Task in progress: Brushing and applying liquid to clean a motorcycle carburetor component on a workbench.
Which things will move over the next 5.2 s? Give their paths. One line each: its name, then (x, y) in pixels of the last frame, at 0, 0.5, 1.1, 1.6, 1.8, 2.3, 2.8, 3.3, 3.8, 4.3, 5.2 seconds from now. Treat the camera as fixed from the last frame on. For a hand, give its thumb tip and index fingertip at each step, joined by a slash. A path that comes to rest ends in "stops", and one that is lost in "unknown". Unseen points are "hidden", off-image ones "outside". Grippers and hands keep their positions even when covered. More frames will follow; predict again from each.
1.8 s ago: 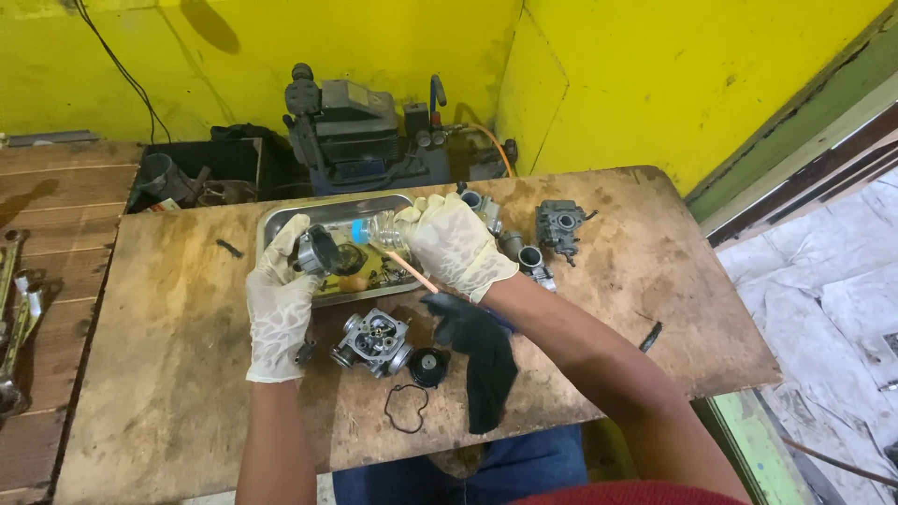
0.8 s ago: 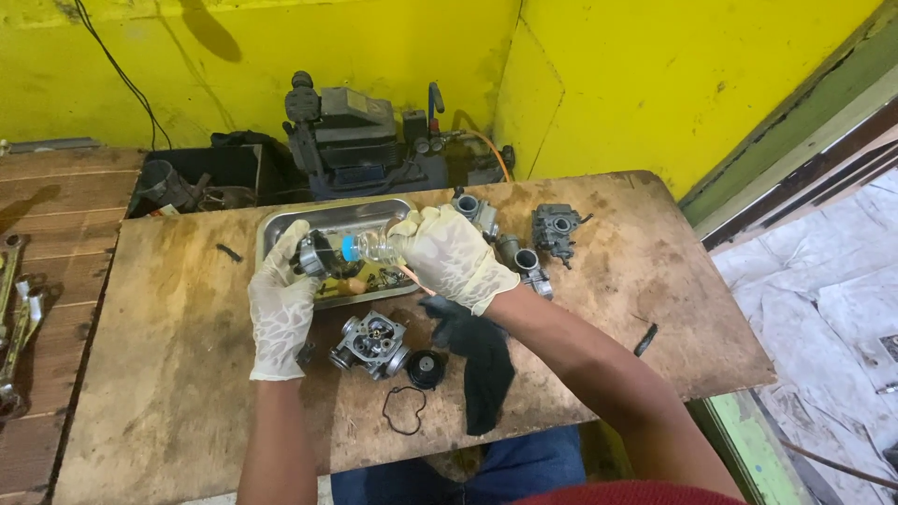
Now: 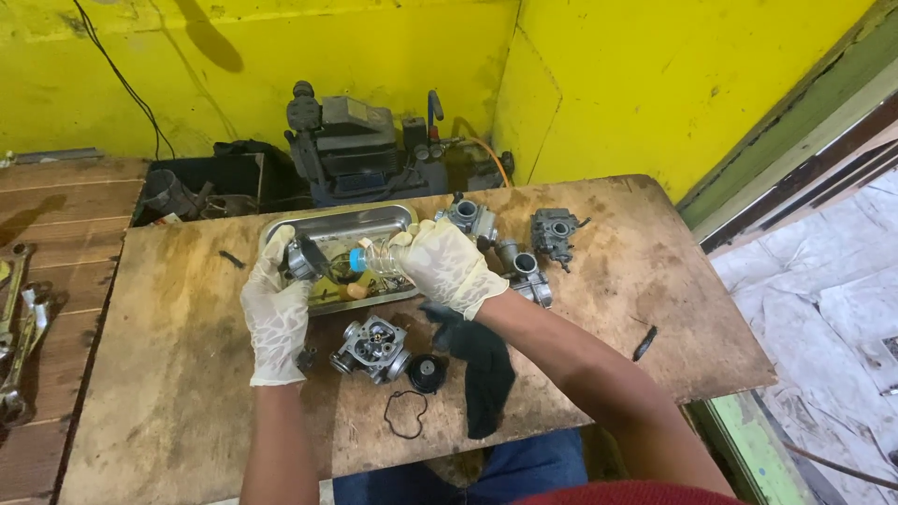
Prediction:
clear plastic bottle with blue cap: (389, 258) (386, 266) (383, 249) (381, 245) (382, 250) (383, 251) (448, 223) (449, 239) (449, 247) stops
silver carburetor float bowl: (305, 258) (304, 258) (310, 259) (311, 260) (311, 261) (312, 263) (315, 261) (316, 262) (319, 266) (333, 269) (332, 255)
left hand: (291, 249)/(268, 230) (300, 253)/(274, 232) (319, 260)/(285, 229) (320, 262)/(289, 233) (314, 259)/(281, 232) (323, 265)/(291, 231) (330, 269)/(296, 230) (332, 276)/(295, 233) (331, 269)/(304, 238) (330, 253)/(313, 259) (317, 265)/(238, 219)
right hand: (408, 251)/(405, 246) (411, 263)/(406, 253) (390, 258)/(391, 239) (387, 258)/(381, 240) (386, 254)/(383, 243) (400, 267)/(404, 244) (445, 248)/(476, 217) (431, 250)/(477, 226) (435, 255)/(464, 213) (360, 287)/(365, 279) (345, 281)/(351, 262)

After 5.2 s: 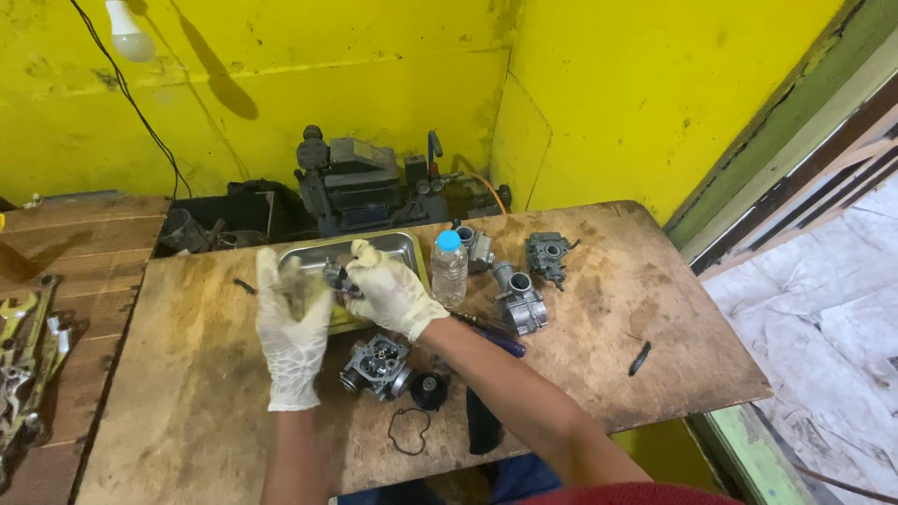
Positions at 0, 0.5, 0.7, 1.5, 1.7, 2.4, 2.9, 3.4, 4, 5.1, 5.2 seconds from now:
silver carburetor float bowl: (341, 279) (346, 271) (339, 270) (350, 278) (364, 266) (369, 447) (373, 432) stops
left hand: (328, 285)/(257, 244) (311, 292)/(276, 260) (320, 288)/(310, 262) (332, 290)/(330, 271) (295, 286)/(310, 265) (276, 294)/(295, 273) (290, 295)/(307, 278) (321, 296)/(312, 276) (374, 284)/(355, 256) (356, 294)/(345, 271) (360, 296)/(343, 271)
right hand: (352, 304)/(359, 286) (335, 288)/(349, 250) (328, 294)/(340, 252) (348, 291)/(360, 264) (363, 287)/(377, 264) (380, 460)/(390, 440) (376, 446)/(393, 428) (445, 385)/(469, 410) (397, 308)/(407, 303) stops

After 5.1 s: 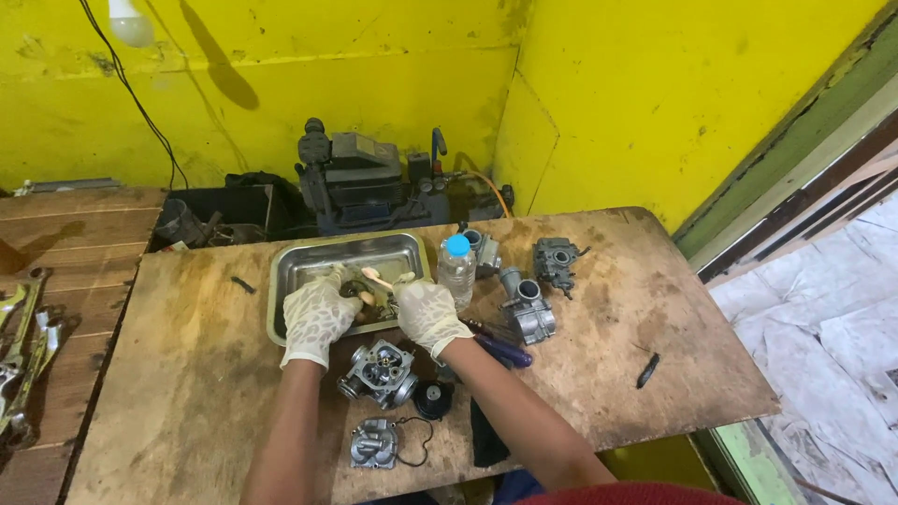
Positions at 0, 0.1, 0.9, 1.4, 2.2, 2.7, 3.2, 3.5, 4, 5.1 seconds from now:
clear plastic bottle with blue cap: (456, 272) (456, 272) (456, 272) (456, 272) (456, 272) (456, 272) (456, 272) (456, 272) (447, 267) (388, 277)
peach toothbrush: (391, 289) (391, 288) (392, 289) (390, 290) (393, 290) (392, 290) (391, 290) (410, 297) (410, 297) hidden
round metal carburetor cap: (352, 290) (352, 290) (352, 290) (347, 290) (344, 279) (345, 280) (333, 277) (339, 275) (331, 276) (334, 282)
left hand: (358, 297)/(347, 272) (361, 300)/(345, 272) (366, 296)/(351, 279) (358, 291)/(339, 282) (360, 289)/(339, 274) (359, 288)/(335, 264) (352, 282)/(333, 269) (336, 272)/(332, 271) (318, 272)/(322, 263) (326, 275)/(320, 271)
right hand: (402, 308)/(406, 304) (402, 309)/(407, 305) (404, 307)/(407, 287) (401, 307)/(407, 304) (395, 322)/(405, 313) (371, 302)/(370, 285) (386, 304)/(395, 305) (448, 284)/(493, 243) (442, 282)/(458, 256) (402, 282)/(396, 269)

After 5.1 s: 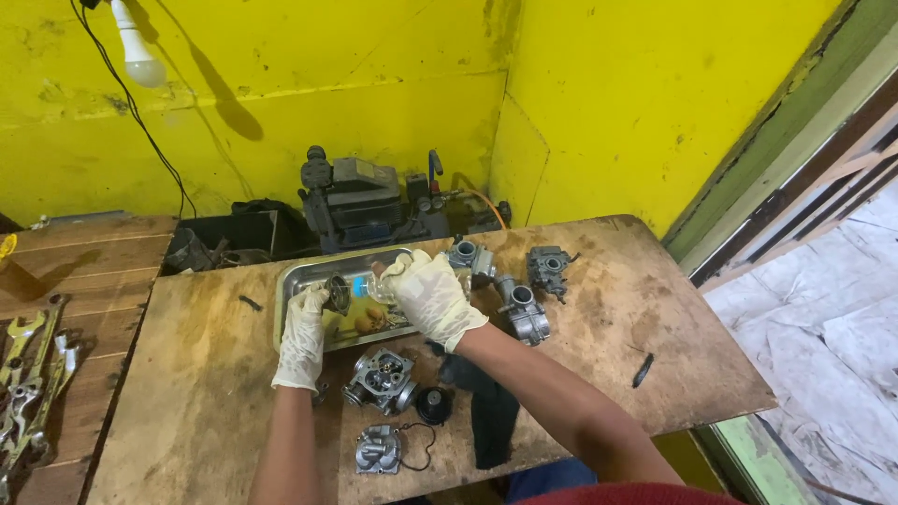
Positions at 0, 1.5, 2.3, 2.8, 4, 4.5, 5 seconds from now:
clear plastic bottle with blue cap: (387, 286) (397, 286) (395, 303) (399, 303) (411, 298) stops
left hand: (329, 288)/(323, 285) (334, 291)/(333, 289) (335, 286)/(328, 284) (349, 288)/(330, 275) (358, 300)/(349, 273) (363, 303)/(353, 273) (362, 302)/(348, 265)
right hand: (401, 291)/(395, 278) (405, 289)/(407, 274) (412, 294)/(403, 284) (418, 303)/(410, 290) (424, 294)/(416, 284) (422, 288)/(415, 284) (420, 282)/(415, 282)

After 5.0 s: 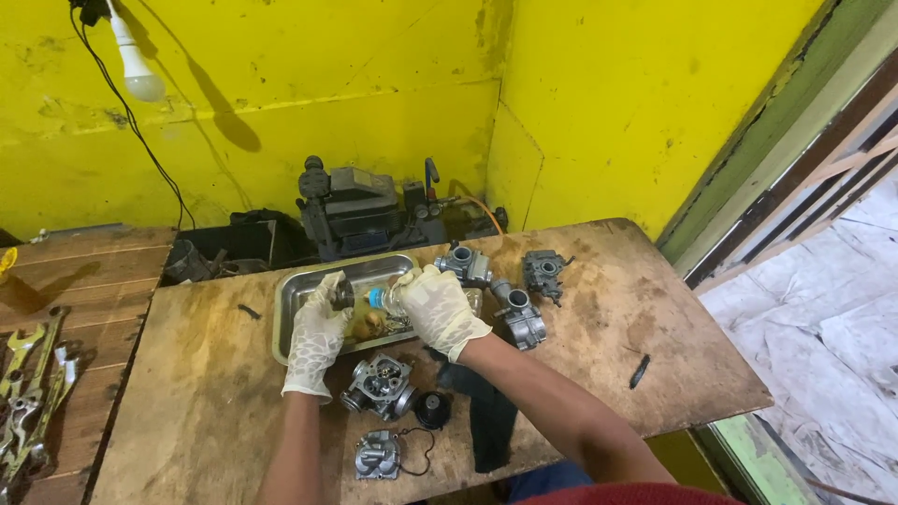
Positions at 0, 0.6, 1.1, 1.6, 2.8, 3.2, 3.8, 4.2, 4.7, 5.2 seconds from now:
clear plastic bottle with blue cap: (404, 299) (409, 294) (414, 292) (408, 302) (445, 287) stops
round metal carburetor cap: (341, 293) (345, 296) (350, 295) (346, 293) (344, 295) (346, 296) (349, 296) (354, 299) (362, 290) (391, 330)
left hand: (359, 308)/(344, 272) (355, 313)/(349, 297) (363, 314)/(358, 293) (363, 312)/(352, 287) (358, 311)/(343, 281) (359, 313)/(344, 282) (360, 310)/(344, 283) (366, 313)/(348, 278) (314, 294)/(319, 272) (300, 287)/(315, 271)
right hand: (416, 288)/(411, 287) (407, 305)/(415, 279) (420, 291)/(419, 278) (417, 305)/(414, 296) (437, 294)/(464, 272) (436, 297)/(468, 274) (449, 300)/(454, 278) (366, 323)/(368, 301) (353, 313)/(371, 293) (372, 361)/(383, 324)

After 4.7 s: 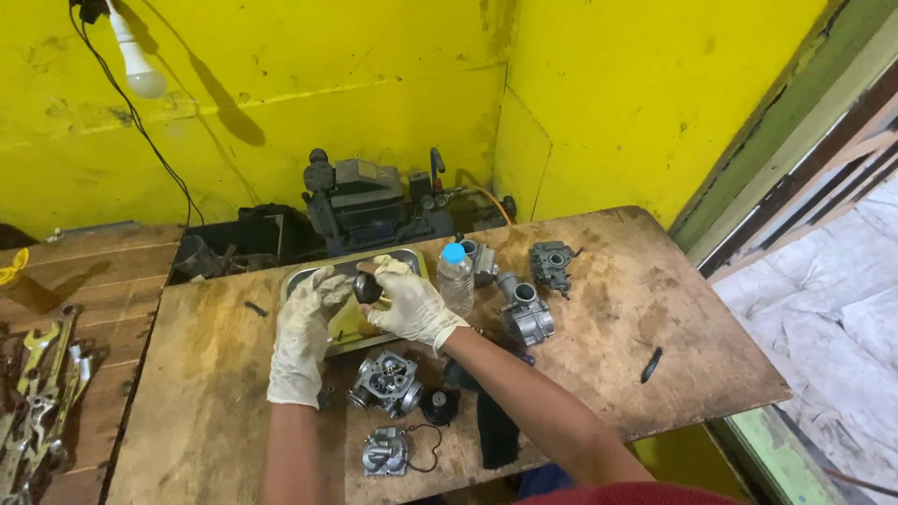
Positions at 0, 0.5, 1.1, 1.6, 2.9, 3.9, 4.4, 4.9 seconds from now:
peach toothbrush: (394, 315) (394, 315) (394, 315) (394, 315) hidden (375, 300) (364, 313) (369, 287)
round metal carburetor cap: (366, 288) (395, 329) (365, 392) (344, 438) stops
orange carburetor float: (373, 323) (373, 323) (373, 323) hidden (356, 288) (333, 288) stops
left hand: (319, 293)/(323, 271) (305, 286)/(320, 269) (270, 290)/(288, 274) (267, 291)/(290, 272) (332, 299)/(317, 278) (357, 303)/(333, 272) (346, 303)/(323, 272) (339, 296)/(336, 286)
right hand: (359, 311)/(375, 290) (377, 361)/(388, 322) (346, 421)/(323, 420) (381, 333)/(376, 338) (354, 306)/(356, 298) (397, 309)/(395, 291) (384, 324)/(385, 317) (387, 305)/(378, 298)

